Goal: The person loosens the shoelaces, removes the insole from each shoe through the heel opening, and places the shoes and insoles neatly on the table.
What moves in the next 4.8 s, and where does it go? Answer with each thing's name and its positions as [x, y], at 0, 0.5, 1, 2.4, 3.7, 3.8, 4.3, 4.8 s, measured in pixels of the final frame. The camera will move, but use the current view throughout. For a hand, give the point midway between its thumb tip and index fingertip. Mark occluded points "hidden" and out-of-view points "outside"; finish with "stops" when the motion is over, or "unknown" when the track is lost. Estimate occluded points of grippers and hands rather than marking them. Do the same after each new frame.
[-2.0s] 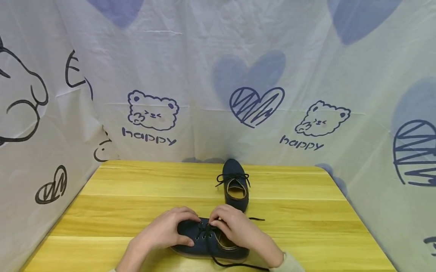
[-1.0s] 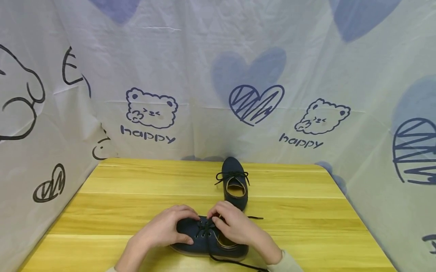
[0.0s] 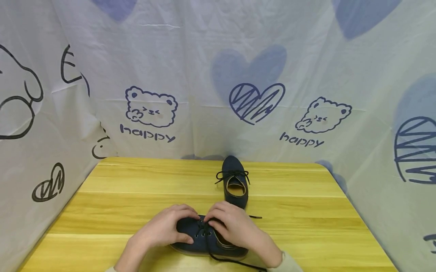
right hand: [206, 217] [208, 213] [211, 209] [205, 218] [215, 206] [213, 206] [206, 215] [206, 218]

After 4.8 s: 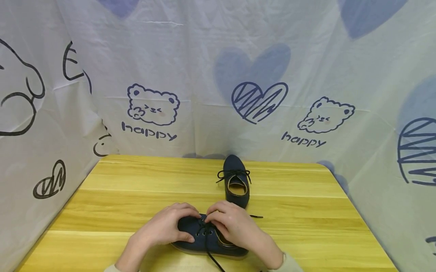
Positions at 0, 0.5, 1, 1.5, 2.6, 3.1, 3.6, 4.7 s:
right hand: [207, 217] [209, 212] [216, 205] [222, 206] [208, 217] [209, 216] [214, 207] [216, 204]

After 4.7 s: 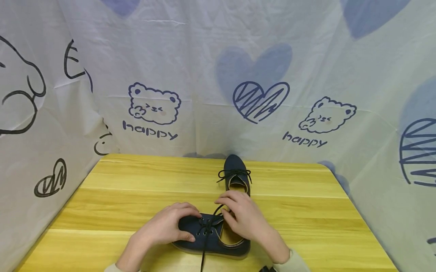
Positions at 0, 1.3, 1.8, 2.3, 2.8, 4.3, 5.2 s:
right hand: [217, 203] [212, 212] [217, 206] [222, 202] [223, 202] [214, 212] [226, 195]

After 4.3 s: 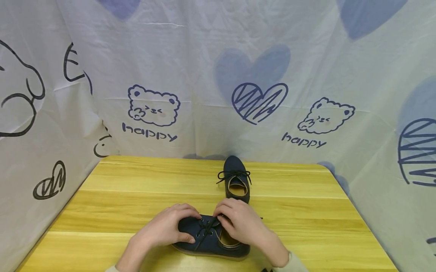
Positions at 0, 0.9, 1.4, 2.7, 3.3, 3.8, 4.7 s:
navy lace-up shoe: [209, 236] [209, 236] [210, 236] [209, 236] [207, 231] [199, 221] [194, 223]
black shoelace: [210, 224] [217, 216] [219, 218] [220, 218] [218, 215] [206, 209] [195, 208]
left hand: [199, 225] [199, 225] [199, 225] [211, 233] [206, 224] [192, 210] [190, 210]
right hand: [214, 213] [226, 196] [228, 198] [235, 216] [231, 218] [213, 217] [200, 214]

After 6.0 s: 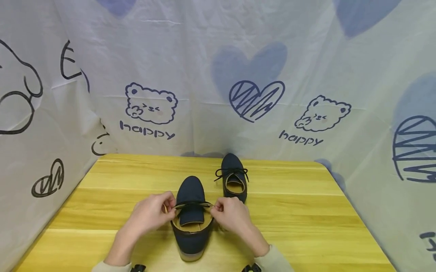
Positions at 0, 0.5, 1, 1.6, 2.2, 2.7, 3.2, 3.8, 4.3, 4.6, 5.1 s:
navy lace-up shoe: [191, 218] [191, 218] [191, 219] [191, 218] [191, 219] [196, 223] [205, 227] [209, 229] stops
black shoelace: [193, 204] [193, 202] [194, 200] [199, 203] [199, 202] [202, 204] [206, 210] [210, 216] stops
left hand: [175, 206] [177, 206] [186, 204] [189, 182] [195, 184] [192, 188] [185, 202] [185, 218] [193, 218] [197, 219] [197, 220]
right hand: [214, 207] [211, 208] [205, 210] [194, 231] [190, 238] [205, 240] [233, 234] [246, 222] [237, 214] [231, 213] [229, 218]

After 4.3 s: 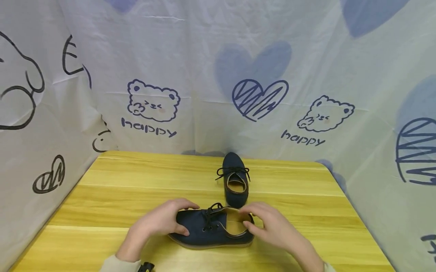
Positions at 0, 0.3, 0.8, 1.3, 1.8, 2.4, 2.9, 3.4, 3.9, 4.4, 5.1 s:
right hand: [238, 213] [232, 212] [230, 217] [227, 221] [228, 222] [228, 221] [229, 221] [228, 220] [225, 217] [221, 213] [222, 211]

